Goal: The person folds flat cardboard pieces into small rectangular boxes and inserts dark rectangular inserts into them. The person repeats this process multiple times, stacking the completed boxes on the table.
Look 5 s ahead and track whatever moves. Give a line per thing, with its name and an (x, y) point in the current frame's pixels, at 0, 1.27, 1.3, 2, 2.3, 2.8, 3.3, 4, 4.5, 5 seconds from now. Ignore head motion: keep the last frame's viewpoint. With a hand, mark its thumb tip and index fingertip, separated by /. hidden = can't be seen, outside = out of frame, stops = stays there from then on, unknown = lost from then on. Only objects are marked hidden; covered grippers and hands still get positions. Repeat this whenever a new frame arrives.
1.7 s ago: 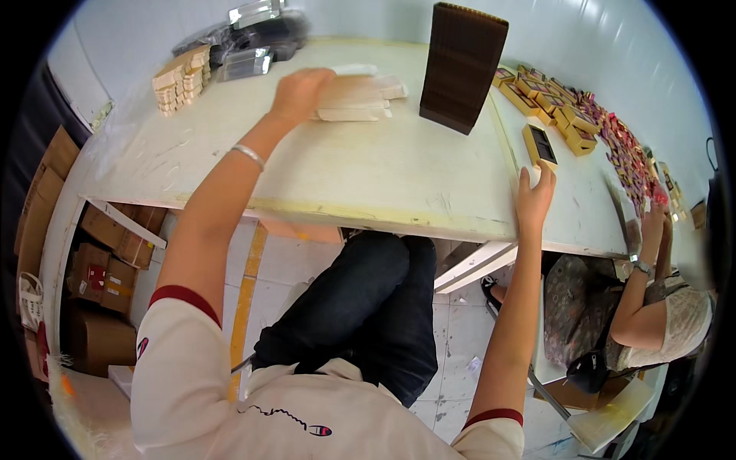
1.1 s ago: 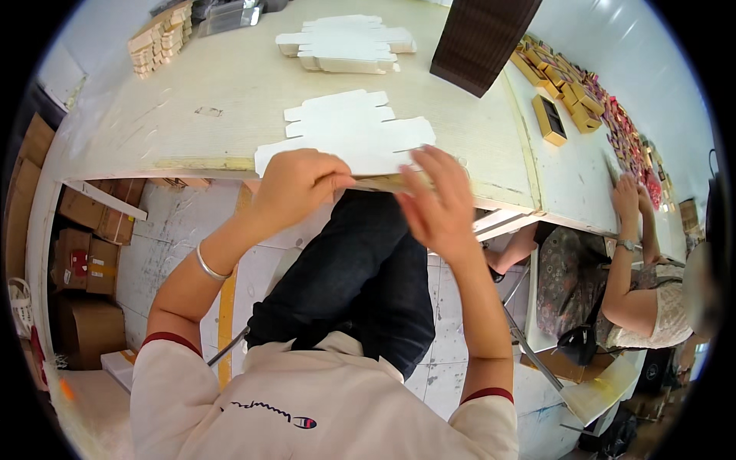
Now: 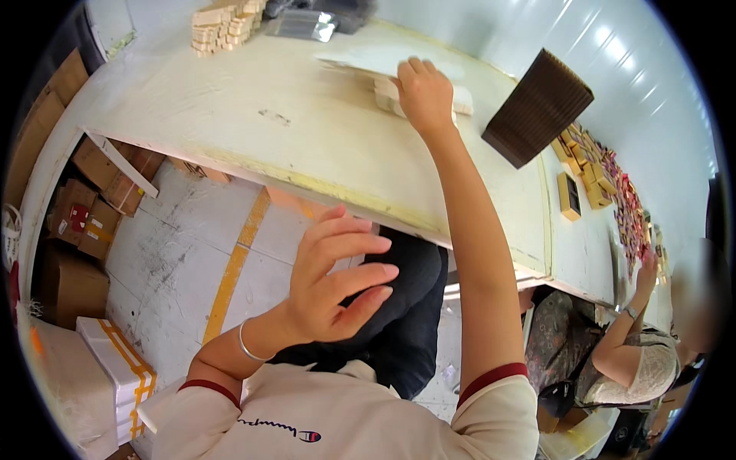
white and gold cardboard box blank: (385, 63) (396, 185) (397, 188) (367, 217) (376, 212) (379, 204) (389, 183) (409, 192) (412, 191) (413, 180)
left hand: (383, 284)/(390, 270) (377, 235)/(391, 216) (376, 236)/(389, 218) (349, 188)/(357, 186) (372, 180)/(376, 183) (372, 201)/(371, 193) (380, 212)/(374, 195) (396, 227)/(398, 210) (403, 233)/(394, 218) (403, 205)/(409, 186)
right hand: (394, 80)/(405, 79) (421, 240)/(421, 219) (420, 244)/(420, 223) (405, 261)/(404, 206) (407, 257)/(407, 237) (396, 241)/(393, 223) (411, 204)/(409, 180) (401, 229)/(414, 220) (411, 254)/(416, 211) (400, 228)/(410, 209)

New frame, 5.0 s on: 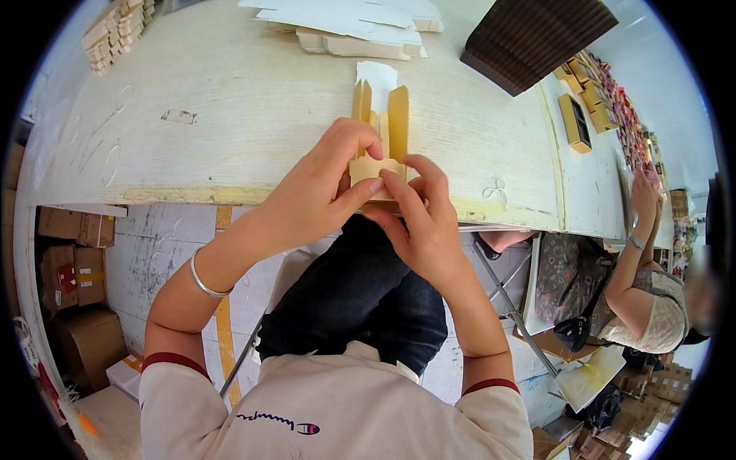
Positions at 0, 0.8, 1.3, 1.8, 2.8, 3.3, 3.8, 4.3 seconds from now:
white and gold cardboard box blank: (379, 144) (350, 141) (351, 159) (348, 152) (346, 142) (362, 163) (377, 146) (370, 144)
left hand: (373, 184)/(375, 156) (351, 206)/(360, 174) (337, 216)/(332, 190) (355, 204)/(352, 191) (347, 195)/(347, 179) (322, 169)/(369, 103) (351, 184)/(347, 111) (342, 179)/(343, 113)
right hand: (376, 209)/(383, 185) (375, 217)/(368, 197) (377, 205)/(383, 199) (389, 229)/(364, 198) (369, 189)/(363, 181) (385, 237)/(393, 211) (576, 2)/outside unknown

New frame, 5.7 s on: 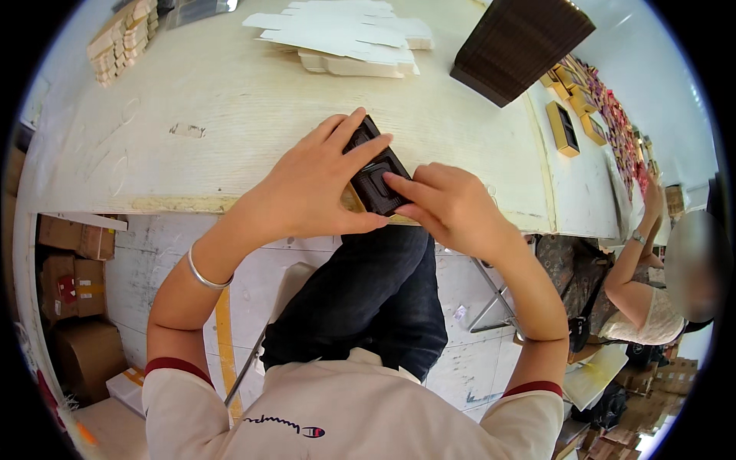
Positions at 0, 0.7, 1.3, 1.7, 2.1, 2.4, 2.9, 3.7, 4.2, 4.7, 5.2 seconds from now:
white and gold cardboard box blank: (370, 170) (426, 160) (537, 140) stops
white and gold cardboard box blank: (333, 31) (333, 31) (340, 34) (334, 162) (336, 168) (338, 158) (344, 208) (352, 192) (363, 187) (356, 181) (357, 179)
dark brown plastic insert tray: (374, 164) (433, 149) (545, 138) stops
left hand: (373, 223)/(385, 135) (362, 169)/(373, 99) (303, 73)/(314, 66) (346, 198)/(342, 186) (331, 224)/(324, 211) (332, 193)/(325, 173) (329, 168)/(345, 162) (337, 226)/(335, 196) (317, 248)/(353, 181) (357, 225)/(352, 210) (358, 221)/(346, 215)
right hand: (399, 225)/(392, 180) (460, 210)/(472, 171) (506, 186)/(528, 148) (378, 226)/(373, 195) (372, 221)/(373, 209) (362, 189)/(361, 174) (397, 259)/(391, 239) (361, 206)/(363, 194) (380, 235)/(373, 219) (368, 227)/(381, 220) (392, 248)/(367, 211)

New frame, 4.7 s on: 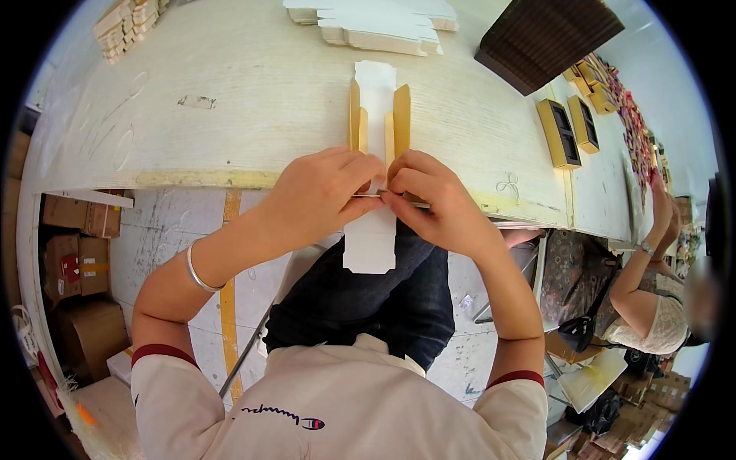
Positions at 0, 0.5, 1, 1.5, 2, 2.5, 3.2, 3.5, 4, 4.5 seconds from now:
white and gold cardboard box blank: (374, 159) (375, 157) (380, 138) (387, 148) (356, 144) (369, 158) (362, 152) (359, 148) (368, 141) (371, 138)
left hand: (373, 204)/(369, 189) (374, 201)/(362, 193) (374, 171)/(382, 145) (353, 206)/(348, 189) (333, 203)/(347, 181) (339, 208)/(339, 190) (361, 203)/(360, 192) (361, 222)/(364, 169) (359, 198)/(371, 149) (358, 192)/(360, 174)
right hand: (385, 207)/(399, 201) (409, 230)/(385, 190) (383, 194)/(394, 170) (390, 214)/(384, 192) (415, 200)/(399, 165) (398, 214)/(397, 190) (407, 228)/(390, 175) (382, 213)/(372, 187) (381, 201)/(385, 168) (373, 195)/(369, 174)

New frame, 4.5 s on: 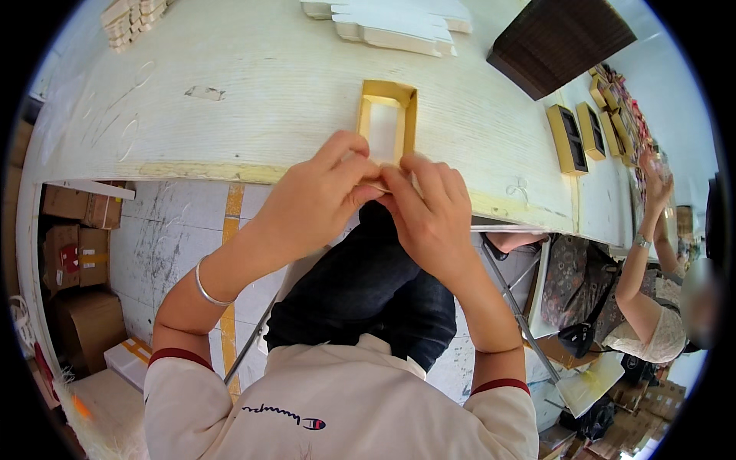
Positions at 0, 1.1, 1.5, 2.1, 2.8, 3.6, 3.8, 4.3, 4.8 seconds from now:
white and gold cardboard box blank: (384, 136) (404, 143) (409, 146) (404, 151) (410, 171) (402, 157) (396, 158) (445, 164) (589, 147)
dark brown plastic insert tray: hidden hidden outside (472, 137) (415, 162) (405, 153) (397, 155) (446, 159) (597, 143)
left hand: (370, 190)/(372, 172) (367, 175)/(378, 99) (371, 175)/(379, 104) (373, 179)/(385, 91) (368, 184)/(402, 107) (387, 212)/(425, 129) (386, 222)/(410, 129) (410, 222)/(446, 150) (374, 42)/(382, 23)
right hand: (384, 194)/(382, 172) (449, 160)/(461, 95) (599, 15)/(599, 4) (522, 112)/(502, 109) (454, 212)/(446, 172) (429, 226)/(422, 180) (400, 238)/(418, 178) (454, 221)/(471, 193) (589, 174)/(600, 158)

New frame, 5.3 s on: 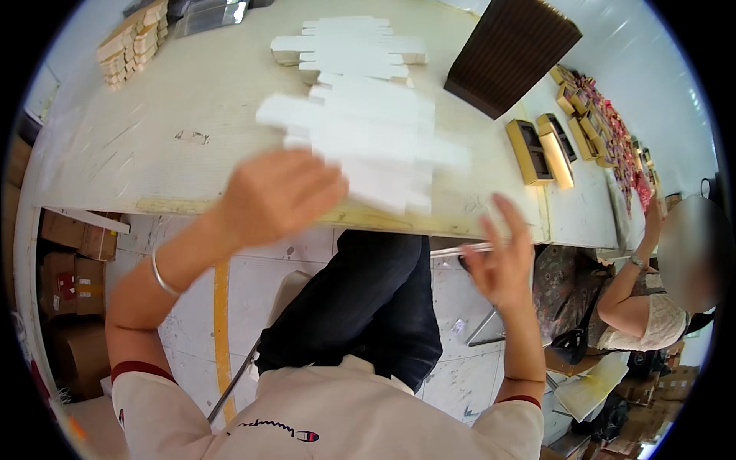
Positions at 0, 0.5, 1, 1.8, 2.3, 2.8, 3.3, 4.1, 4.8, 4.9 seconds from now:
white and gold cardboard box blank: (363, 140) (328, 166) (328, 173) (342, 195) (347, 193) (358, 193) (357, 190) (360, 172) (361, 164) (360, 165)
left hand: (323, 178)/(338, 170) (326, 217)/(335, 194) (329, 199)/(330, 185) (329, 169)/(336, 174) (331, 206)/(331, 187) (326, 233)/(343, 192) (349, 227)/(349, 208) (363, 226)/(363, 187) (354, 217)/(357, 202) (351, 218)/(351, 204)
right hand: (464, 241)/(477, 210) (370, 219)/(364, 191) (362, 204)/(363, 185) (365, 210)/(367, 193) (349, 210)/(350, 198) (360, 242)/(355, 216) (359, 227)/(373, 217) (375, 212)/(382, 190) (373, 217)/(371, 194) (372, 217)/(368, 200)

